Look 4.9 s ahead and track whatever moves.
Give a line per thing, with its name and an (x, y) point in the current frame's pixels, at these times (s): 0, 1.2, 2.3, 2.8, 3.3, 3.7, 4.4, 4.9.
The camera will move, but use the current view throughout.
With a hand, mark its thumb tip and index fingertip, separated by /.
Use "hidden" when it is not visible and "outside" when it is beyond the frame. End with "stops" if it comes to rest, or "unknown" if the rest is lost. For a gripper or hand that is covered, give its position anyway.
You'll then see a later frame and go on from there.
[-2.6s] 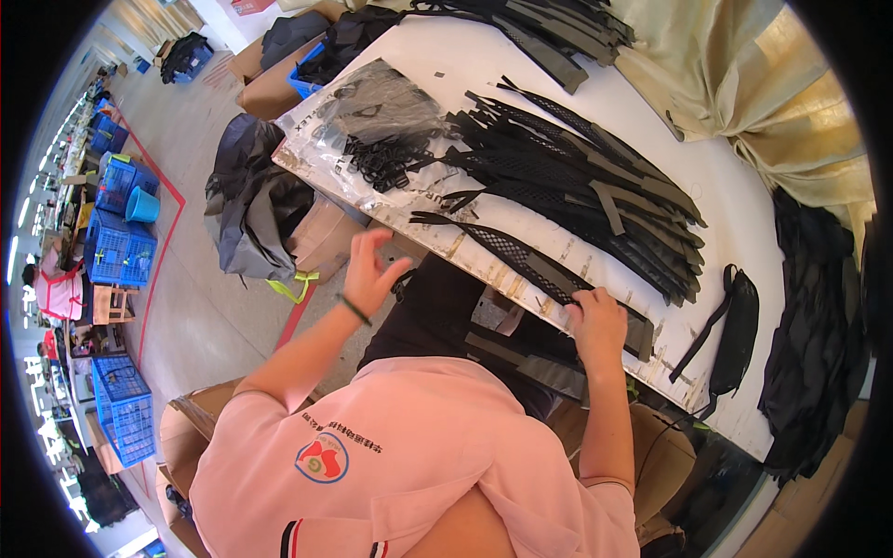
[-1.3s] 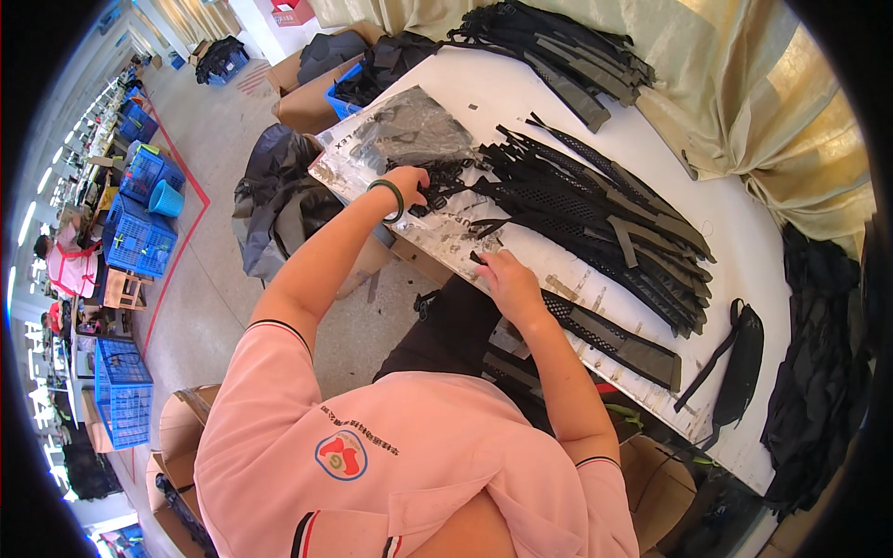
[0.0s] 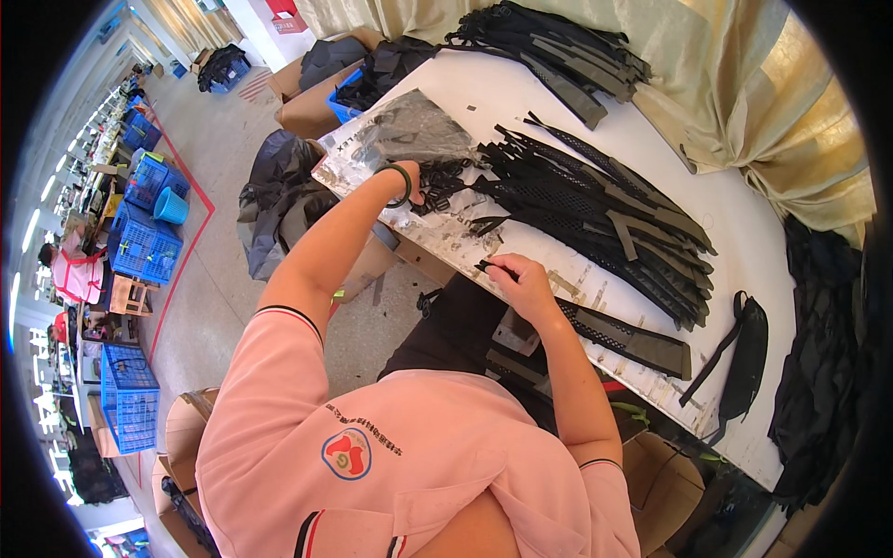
black and gray mesh shoulder strap: (593, 326) (599, 322) (606, 309) (605, 303) (607, 305) (607, 308) (547, 342) (547, 342)
black and gray mesh shoulder strap: hidden hidden hidden hidden hidden hidden (587, 234) (573, 285)
black plastic buckle: (419, 204) (508, 260) (523, 267) (527, 285) (534, 280) (520, 301) hidden hidden
left hand: (417, 205)/(407, 192) (500, 244)/(509, 256) (526, 250)/(519, 258) (532, 267)/(525, 262) (528, 293)/(533, 272) (512, 313)/(518, 300) (519, 260)/(535, 270) (499, 235)/(496, 234)
right hand: (492, 272)/(490, 268) (521, 272)/(514, 269) (533, 273)/(534, 263) (529, 286)/(548, 279) (548, 272)/(555, 270) (541, 268)/(539, 270) (641, 246)/(633, 236) (649, 328)/(644, 306)

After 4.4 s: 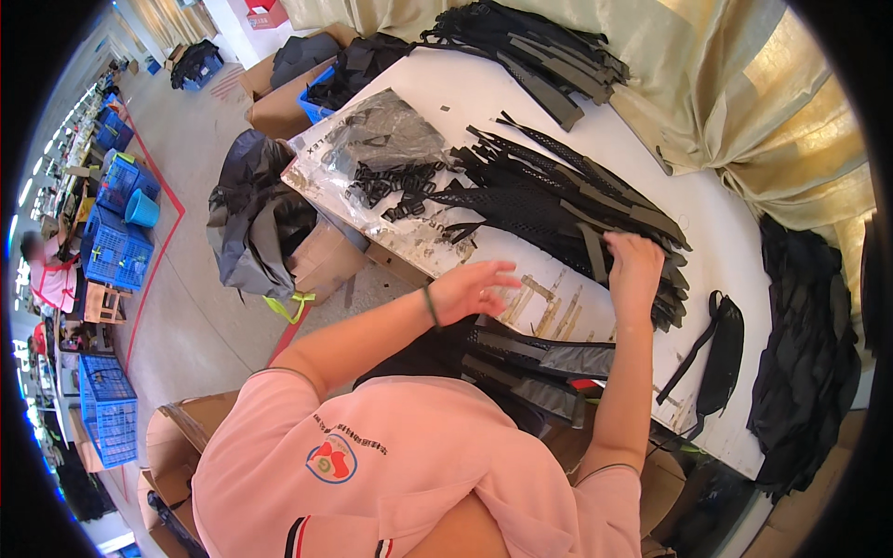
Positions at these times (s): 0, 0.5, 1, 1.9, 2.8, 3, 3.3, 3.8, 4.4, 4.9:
black and gray mesh shoulder strap: (565, 240) (552, 293) (575, 327) (586, 333) (586, 334) (586, 329) (588, 335) (586, 328) (590, 325) (540, 339)
black plastic buckle: hidden hidden (420, 206) (481, 268) (485, 279) (483, 278) (487, 278) (499, 280) (514, 285) (423, 306)
left hand: (497, 267)/(513, 276) (477, 240)/(473, 239) (426, 223)/(420, 211) (472, 255)/(477, 260) (483, 266)/(482, 271) (482, 267)/(481, 272) (483, 266)/(483, 273) (502, 262)/(494, 265) (508, 304)/(507, 285) (430, 311)/(426, 304)
right hand: (619, 253)/(612, 243) (626, 333)/(621, 312) (491, 268)/(491, 260) (497, 280)/(491, 276) (495, 292)/(492, 290) (493, 292)/(496, 287) (494, 293)/(496, 290) (504, 288)/(509, 279) (529, 276)/(531, 275) (605, 248)/(613, 240)

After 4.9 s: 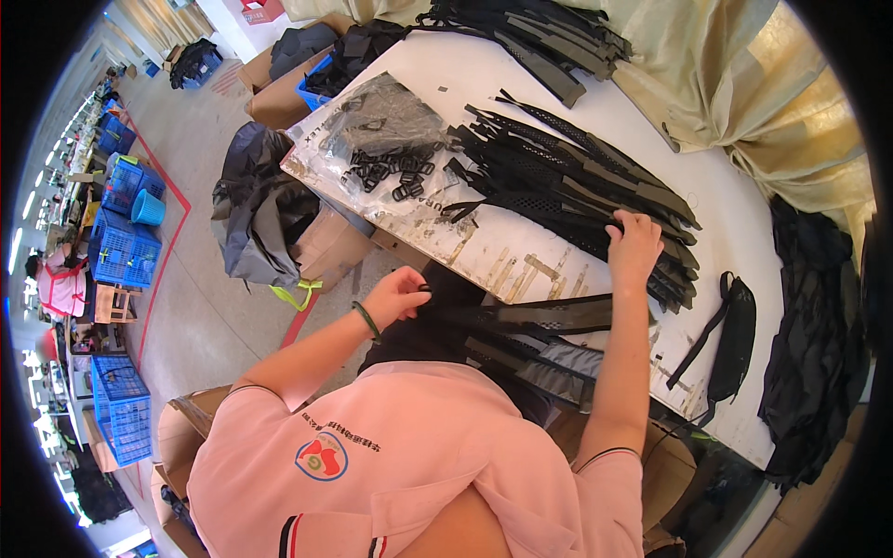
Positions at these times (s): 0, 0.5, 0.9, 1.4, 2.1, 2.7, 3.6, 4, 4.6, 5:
black and gray mesh shoulder strap: (537, 318) (513, 326) (513, 326) (513, 326) (513, 326) (513, 326) hidden hidden hidden hidden
black and gray mesh shoulder strap: (575, 223) (555, 269) (559, 289) (577, 303) (587, 305) (589, 313) (590, 312) (589, 290) (590, 287) (596, 288)
black plastic buckle: hidden hidden hidden hidden (423, 193) (480, 249) (489, 252) (507, 259) (506, 272) (505, 285)
left hand: (431, 294)/(427, 287) (496, 209)/(508, 219) (486, 199)/(480, 205) (467, 232)/(466, 233) (419, 193)/(422, 192) (473, 243)/(484, 234) (484, 247)/(488, 243) (499, 250)/(497, 248) (504, 287)/(509, 269) (495, 297)/(500, 285)
right hand: (610, 225)/(618, 216) (594, 290)/(594, 283) (598, 326)/(598, 322) (489, 246)/(487, 225) (492, 245)/(486, 242) (496, 257)/(487, 258) (503, 261)/(500, 253) (506, 271)/(521, 261) (517, 265)/(527, 265) (529, 257)/(528, 259)

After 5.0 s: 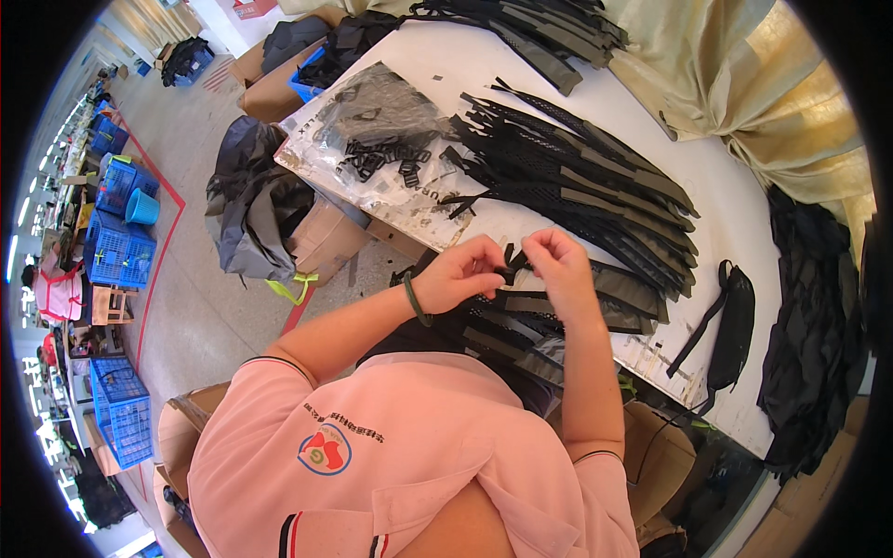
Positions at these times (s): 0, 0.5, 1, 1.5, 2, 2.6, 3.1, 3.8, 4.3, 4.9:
black and gray mesh shoulder strap: (597, 278) (540, 302) (540, 302) hidden hidden hidden hidden hidden hidden hidden
black and gray mesh shoulder strap: hidden (565, 213) (557, 277) (584, 294) (592, 293) (597, 302) stops
black plastic buckle: hidden hidden hidden hidden (404, 157) (495, 229) (501, 227) stops
left hand: (495, 287)/(500, 274) (466, 264)/(468, 256) (466, 209)/(467, 209) (417, 170)/(408, 170) (409, 165)/(402, 154) (485, 233)/(490, 219) (487, 233)/(492, 223) (491, 240)/(490, 231) (494, 240)/(493, 233) (494, 228)/(495, 223)
right hand: (529, 246)/(528, 248) (618, 234)/(619, 224) (599, 308)/(605, 297) (483, 238)/(477, 224) (481, 237)/(479, 235) (506, 238)/(497, 240) (512, 235)/(503, 235) (502, 243)/(499, 239) (513, 246)/(507, 238) (506, 250)/(507, 235)

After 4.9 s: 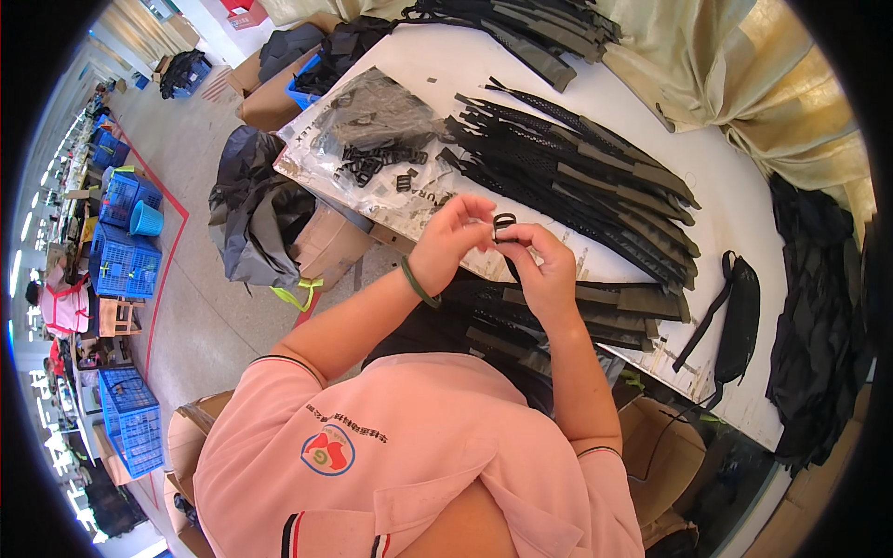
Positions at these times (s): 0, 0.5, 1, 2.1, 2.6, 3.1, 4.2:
black and gray mesh shoulder strap: (596, 296) (594, 271) (596, 265) (519, 304) (515, 311) hidden hidden
black and gray mesh shoulder strap: hidden hidden hidden hidden (578, 200) (562, 267) (592, 298)
black plastic buckle: (500, 230) (502, 246) (513, 252) (407, 278) hidden hidden hidden
left hand: (490, 226)/(490, 222) (503, 231)/(501, 229) (506, 263)/(512, 248) (415, 282)/(404, 282) (452, 268)/(452, 272) (469, 195)/(479, 197) (421, 188)/(421, 181)
right hand: (503, 248)/(503, 233) (500, 260)/(515, 248) (509, 256)/(533, 258) (585, 294)/(593, 298) (630, 204)/(619, 191) (618, 316)/(610, 299) (492, 239)/(487, 242)

